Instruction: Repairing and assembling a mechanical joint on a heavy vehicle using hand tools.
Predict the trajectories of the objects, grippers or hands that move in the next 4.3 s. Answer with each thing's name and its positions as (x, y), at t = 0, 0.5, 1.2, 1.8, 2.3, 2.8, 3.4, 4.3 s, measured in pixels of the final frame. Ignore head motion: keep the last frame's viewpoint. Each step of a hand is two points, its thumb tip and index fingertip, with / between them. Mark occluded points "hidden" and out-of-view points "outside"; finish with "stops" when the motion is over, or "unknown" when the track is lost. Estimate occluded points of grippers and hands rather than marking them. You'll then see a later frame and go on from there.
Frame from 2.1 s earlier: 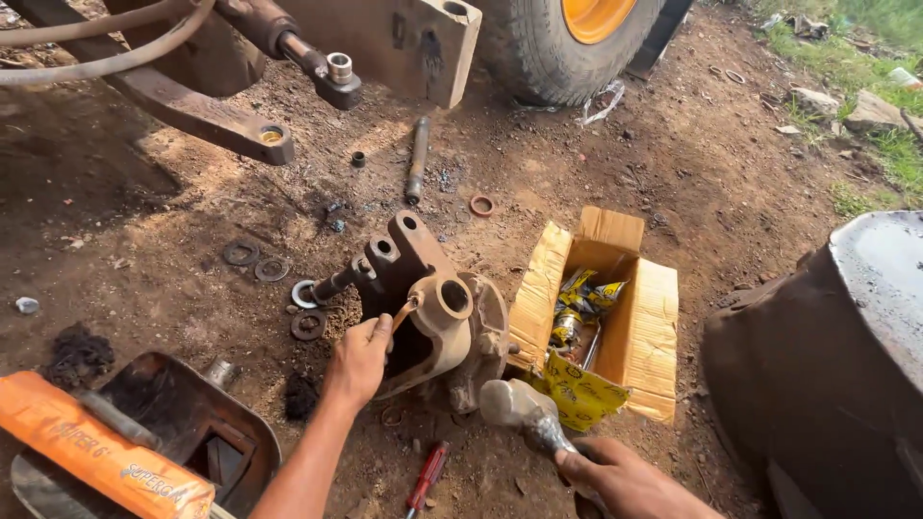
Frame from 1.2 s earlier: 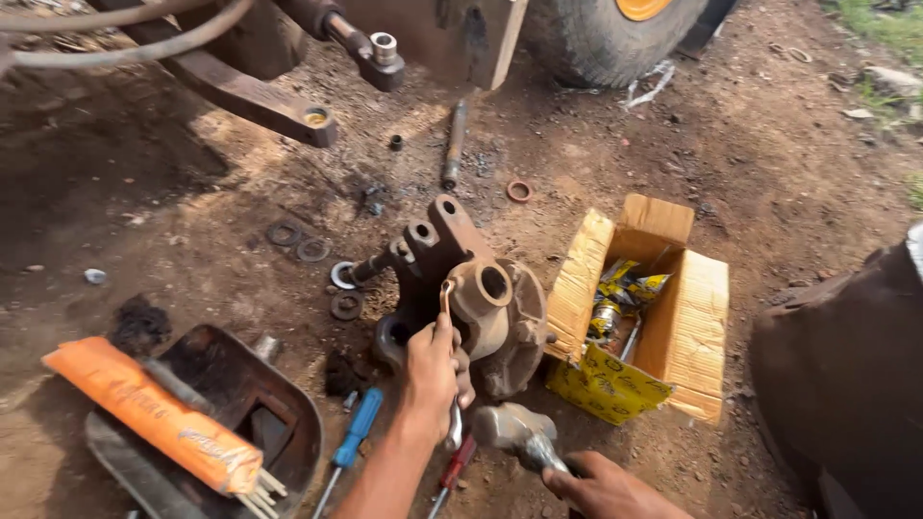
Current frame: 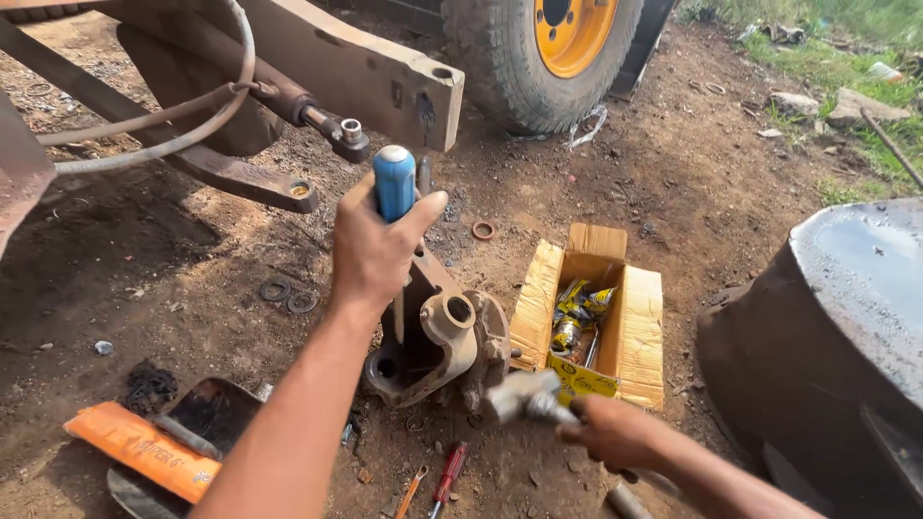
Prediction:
steel sledge hammer: (545, 405) (616, 337) (591, 338) (588, 339) (583, 338) (621, 218) (537, 113) (562, 123)
blue-handled screwdriver: (395, 223) (391, 227) (378, 218) (426, 228) (459, 225) (463, 192) (459, 188) (466, 193)
left hand: (438, 199)/(414, 218) (433, 197)/(425, 218) (416, 184)/(403, 212) (460, 213)/(448, 233) (489, 218)/(476, 236) (490, 201)/(483, 218) (486, 216)/(476, 227) (487, 218)/(474, 231)
right hand: (564, 434)/(575, 436) (604, 383)/(613, 384) (575, 392)/(594, 394) (572, 391)/(590, 391) (568, 392)/(583, 391) (611, 285)/(610, 284) (526, 160)/(542, 162) (557, 176)/(567, 175)

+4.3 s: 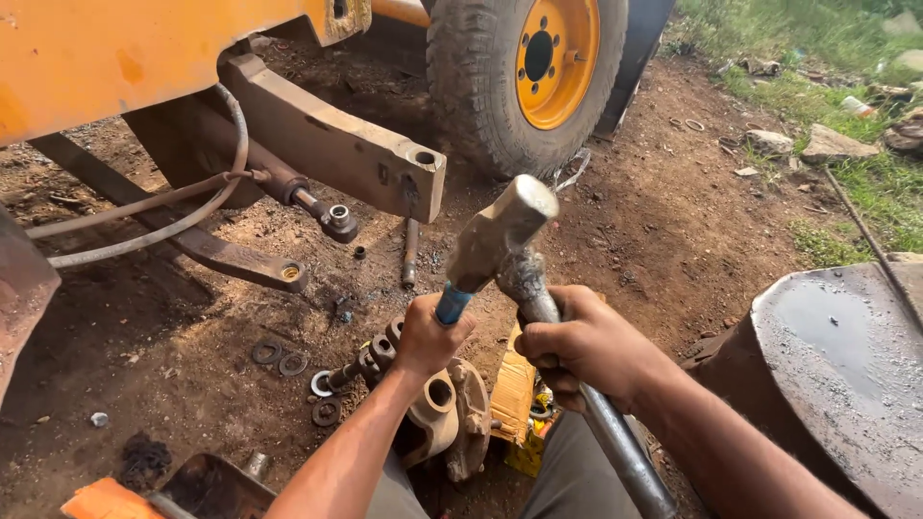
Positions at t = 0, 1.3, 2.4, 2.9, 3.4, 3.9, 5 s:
steel sledge hammer: (528, 285) (592, 412) (534, 400) (531, 383) (578, 447) (578, 455) (553, 450)
blue-handled screwdriver: (446, 314) (412, 328) (450, 380) (435, 371) (407, 364) (429, 358) (428, 338)
left hand: (467, 316)/(455, 331) (438, 318)/(427, 335) (458, 379)/(451, 380) (454, 397)/(446, 388) (416, 366)/(405, 378) (441, 365)/(419, 380) (436, 339)/(426, 358)
right hand: (523, 341)/(533, 330) (575, 479)/(590, 452) (519, 473)/(528, 434) (549, 476)/(561, 427) outside/(569, 500) outside outside/(544, 511)

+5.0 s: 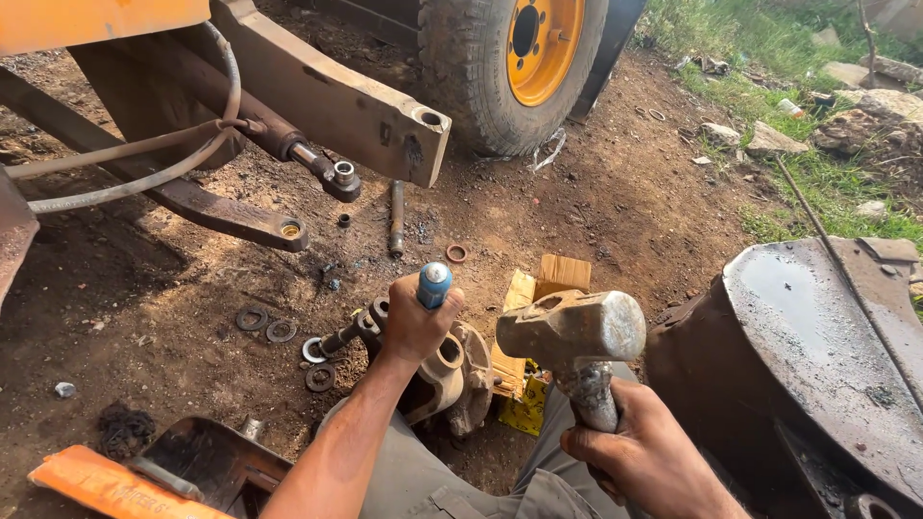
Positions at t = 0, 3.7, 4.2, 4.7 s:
steel sledge hammer: (586, 375) hidden (451, 498) (451, 498)
blue-handled screwdriver: (430, 300) (356, 512) stops
right hand: (560, 437)/(578, 427) (502, 395)/(503, 399) (524, 384)/(527, 392) (549, 339)/(547, 351)

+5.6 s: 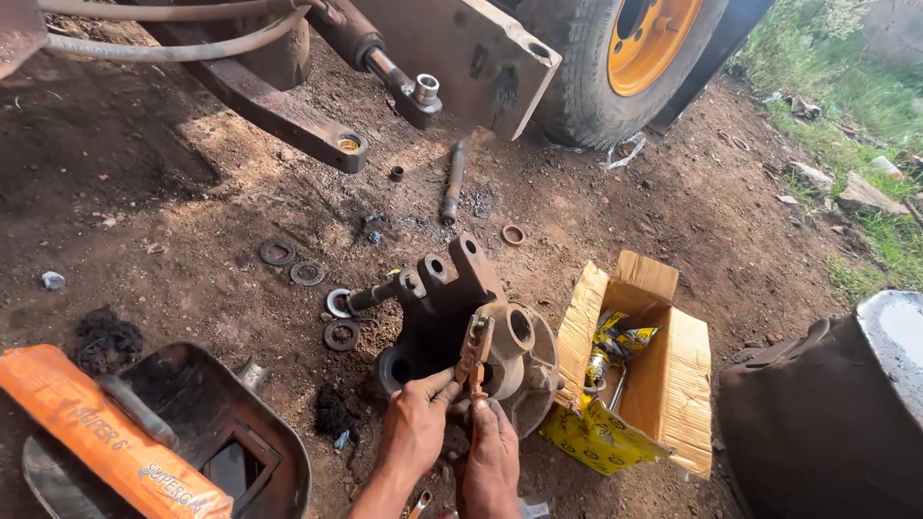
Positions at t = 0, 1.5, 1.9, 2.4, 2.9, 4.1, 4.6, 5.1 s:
orange-handled pliers: (475, 368) (493, 379) (440, 376) (408, 389) (440, 358) (445, 348) (440, 346) (439, 354)
left hand: (455, 384)/(459, 370) (506, 370)/(491, 409) (449, 418)/(429, 373) (418, 439)/(411, 419) (430, 404)/(433, 375) (430, 365)/(427, 346) (411, 360)/(425, 320) (420, 368)/(423, 324)
right hand: (481, 404)/(462, 404) (508, 392)/(486, 409) (490, 421)/(479, 426) (538, 373)/(551, 352) (487, 388)/(535, 321) (488, 381)/(532, 316) (484, 355)/(502, 293) (477, 334)/(477, 317)

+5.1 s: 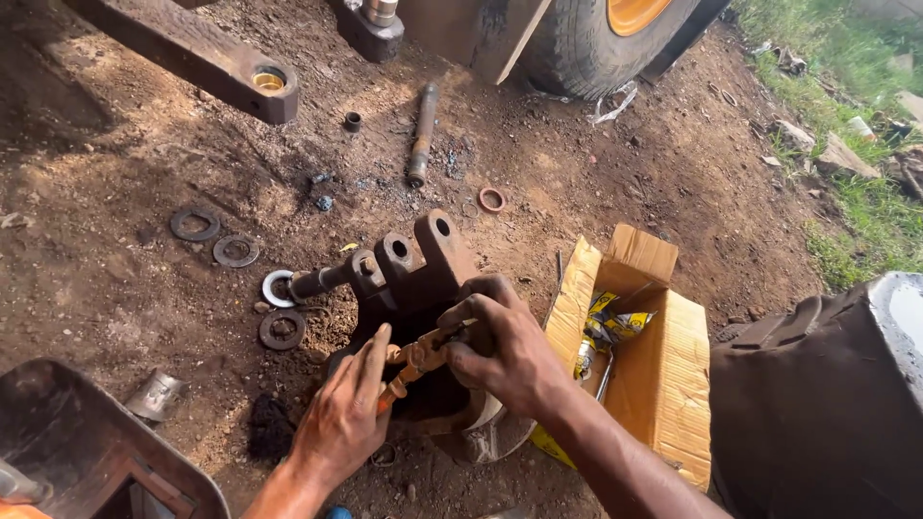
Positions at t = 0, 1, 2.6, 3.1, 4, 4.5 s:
orange and silver combination wrench: outside outside outside (372, 342) (360, 406) (328, 361)
orange-handled pliers: (402, 368) (406, 365) (249, 390) stops
left hand: (376, 384)/(380, 330) (350, 396)/(381, 318) unknown
right hand: (452, 352)/(452, 326) (452, 359)/(444, 322) (464, 380)/(481, 295) (458, 363)/(476, 290) (456, 367)/(475, 296) (449, 454)/(443, 398)

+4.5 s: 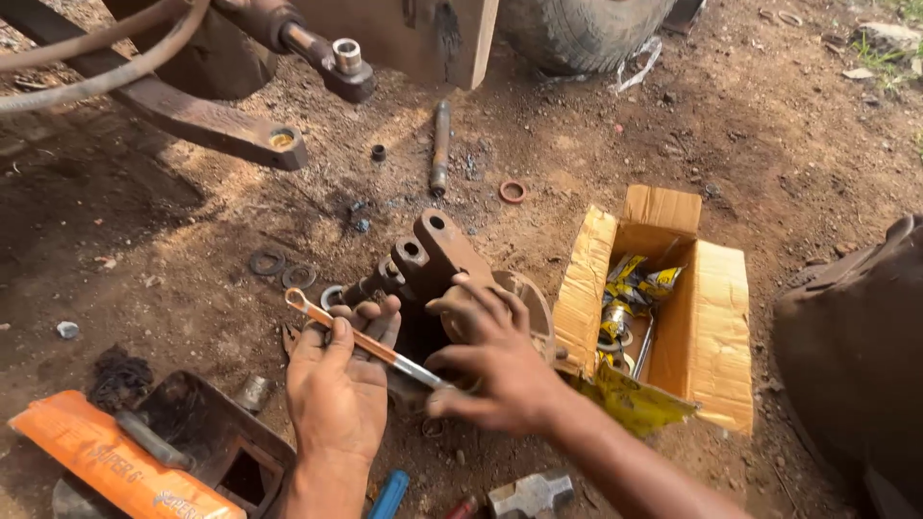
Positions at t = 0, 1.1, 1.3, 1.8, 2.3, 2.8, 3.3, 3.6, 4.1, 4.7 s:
orange and silver combination wrench: (372, 346) (421, 379) (419, 366) (414, 333) (432, 341) (352, 373) (419, 339) (438, 319) (453, 321) (448, 321)
left hand: (338, 319)/(347, 312) (405, 377)/(418, 373) (404, 356)/(415, 369) (410, 315)/(417, 341) (426, 324)/(432, 354) (309, 351)/(319, 348) (406, 344)/(409, 353) (425, 306)/(419, 338) (433, 305)/(435, 334) (426, 304)/(424, 335)
right hand: (435, 395)/(435, 357) (470, 343)/(476, 263) (471, 351)/(476, 266) (466, 348)/(473, 268) (464, 343)/(472, 265) (409, 398)/(411, 363) (434, 363)/(416, 298) (462, 349)/(479, 255) (462, 341)/(474, 258) (454, 329)/(470, 266)

